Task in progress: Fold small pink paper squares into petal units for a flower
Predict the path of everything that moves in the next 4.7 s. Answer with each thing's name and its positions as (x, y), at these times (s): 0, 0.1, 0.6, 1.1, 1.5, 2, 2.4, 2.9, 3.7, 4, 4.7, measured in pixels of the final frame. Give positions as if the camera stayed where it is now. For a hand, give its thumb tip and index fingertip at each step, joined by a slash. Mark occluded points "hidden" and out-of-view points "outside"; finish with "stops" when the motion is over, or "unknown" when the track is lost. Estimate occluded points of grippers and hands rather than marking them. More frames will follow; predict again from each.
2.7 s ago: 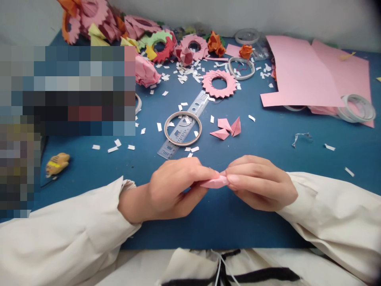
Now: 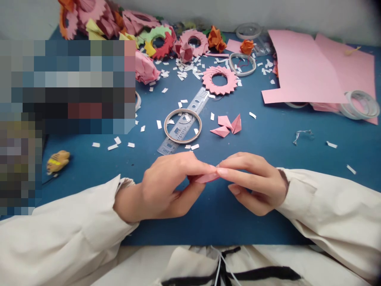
pink folded paper petal cluster: (208, 176) (208, 177) (207, 170) (209, 182) (215, 182) (215, 183) (213, 181) (213, 174) (212, 170) (207, 163) (207, 167)
pink folded paper petal: (220, 131) (220, 131) (220, 131) (220, 131) (220, 131) (220, 131) (220, 131) (220, 131) (220, 131) (219, 133) (220, 167)
left hand: (205, 176)/(214, 176) (205, 175)/(212, 174) (205, 168)/(206, 168) (208, 182)/(220, 183) (209, 182)/(225, 186) (213, 180)/(220, 182) (213, 178)/(221, 179) (212, 175)/(220, 174) (209, 167)/(209, 172) (206, 162)/(206, 158) (212, 167)/(216, 165)
right hand: (235, 185)/(215, 176) (233, 187)/(214, 173) (228, 194)/(234, 159) (239, 193)/(222, 178) (233, 183)/(229, 179) (232, 181)/(225, 177) (228, 181)/(225, 175) (225, 175)/(221, 174) (224, 149)/(222, 139) (223, 139)/(221, 129) (219, 167)/(223, 159)

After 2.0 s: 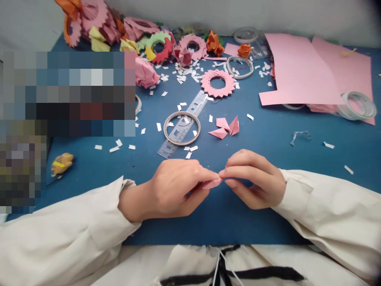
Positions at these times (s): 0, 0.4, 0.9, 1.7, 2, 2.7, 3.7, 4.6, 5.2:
pink folded paper petal cluster: (213, 183) (210, 181) (211, 175) (210, 170) (205, 164) (205, 167) (202, 158) stops
pink folded paper petal: (218, 133) (218, 133) (218, 133) (218, 133) (217, 135) (216, 167) (220, 172) (220, 172) (220, 177)
left hand: (210, 181)/(218, 182) (211, 179)/(218, 179) (210, 175)/(217, 174) (208, 168)/(207, 173) (205, 162)/(205, 159) (210, 168)/(214, 166) (215, 173)/(224, 172) (209, 172)/(218, 173) (210, 173)/(215, 176)
right hand: (229, 181)/(222, 177) (225, 181)/(222, 176) (222, 175)/(219, 174) (222, 150)/(220, 140) (221, 141)/(219, 131) (217, 168)/(220, 160) (218, 178)/(219, 166) (221, 176)/(218, 170) (224, 177)/(222, 181)

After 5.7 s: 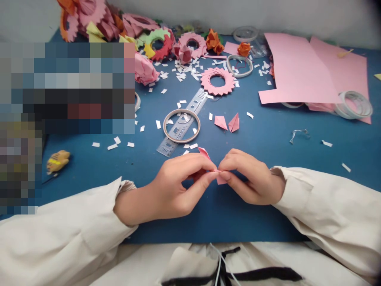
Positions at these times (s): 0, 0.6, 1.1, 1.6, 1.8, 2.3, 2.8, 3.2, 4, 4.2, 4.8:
pink folded paper petal: (221, 176) (217, 171) (216, 167) (216, 166) (218, 165) (218, 167) (219, 167) (220, 167) (225, 167) (227, 165) (220, 166)
left hand: (212, 174)/(216, 179) (211, 171)/(211, 177) (212, 171)/(212, 180) (213, 164)/(212, 174) (214, 166)/(216, 167) (213, 169)/(216, 169) (212, 170)/(217, 170) (213, 171)/(218, 170) (212, 171)/(218, 166) (211, 169)/(216, 166) (210, 170)/(213, 168)
right hand: (223, 176)/(222, 182) (217, 177)/(217, 168) (218, 176)/(213, 168) (218, 173)/(212, 161) (219, 171)/(213, 160) (220, 173)/(212, 162) (220, 172)/(213, 165) (223, 169)/(213, 162) (226, 166)/(223, 166) (226, 167)/(222, 165) (223, 169)/(219, 170)

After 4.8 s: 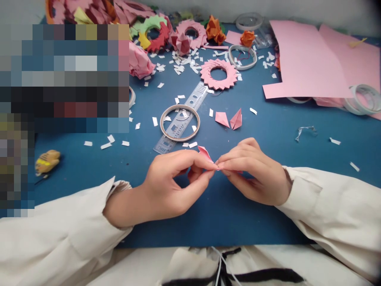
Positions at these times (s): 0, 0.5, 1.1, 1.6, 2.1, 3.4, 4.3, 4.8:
pink folded paper petal: (222, 168) (221, 172) (223, 170) (225, 175) (222, 171) (226, 144) (230, 139) (230, 139)
thin roll of double-sided tape: (180, 122) (180, 122) (180, 122) (180, 122) (180, 122) (183, 122) (199, 130) (197, 131)
left hand: (212, 172)/(215, 170) (209, 175)/(209, 178) (212, 185)/(203, 186) (216, 187)/(215, 189) (215, 179)/(210, 185) (191, 135)/(189, 138) (199, 150)/(208, 153) (203, 151)/(206, 156)
right hand: (225, 170)/(221, 172) (223, 171)/(220, 172) (220, 177)/(220, 174) (225, 182)/(218, 178) (223, 174)/(214, 172) (224, 146)/(226, 138) (220, 138)/(217, 138) (229, 139)/(213, 122)

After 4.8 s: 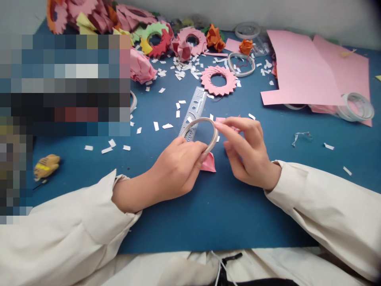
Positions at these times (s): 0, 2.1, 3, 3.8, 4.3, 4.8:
thin roll of double-sided tape: (199, 138) (182, 123) (177, 128) stops
left hand: (204, 156)/(206, 161) (180, 129)/(179, 150) (206, 157)/(211, 157) (212, 163)/(213, 170) (211, 168)/(215, 170) (214, 167)/(214, 169)
right hand: (229, 145)/(214, 129) (215, 194)/(208, 195) (256, 174)/(210, 147) (237, 175)/(215, 161) (230, 172)/(220, 162) (232, 175)/(218, 160)

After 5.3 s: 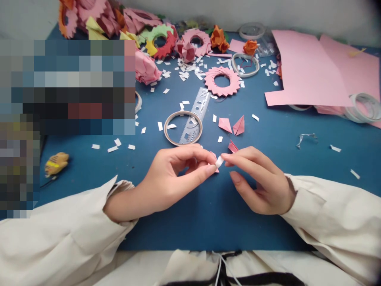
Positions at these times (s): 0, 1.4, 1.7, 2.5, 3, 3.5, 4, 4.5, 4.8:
small piece of double-sided tape: (219, 161) (221, 173) (221, 174) (220, 173) (221, 173) (218, 173) (221, 176) (225, 180) (225, 179)
left hand: (216, 166)/(218, 168) (215, 177)/(221, 177) (215, 177)/(221, 178) (216, 177)/(221, 177) (213, 181)/(219, 180) (215, 175)/(213, 179) (218, 176)/(216, 183) (223, 184)/(224, 190) (223, 182)/(226, 189)
right hand: (236, 175)/(221, 158) (227, 177)/(226, 175) (226, 177)/(226, 175) (227, 177)/(225, 173) (227, 176)/(226, 174) (233, 159)/(234, 160) (279, 135)/(285, 161) (281, 139)/(286, 156) (260, 143)/(256, 140)

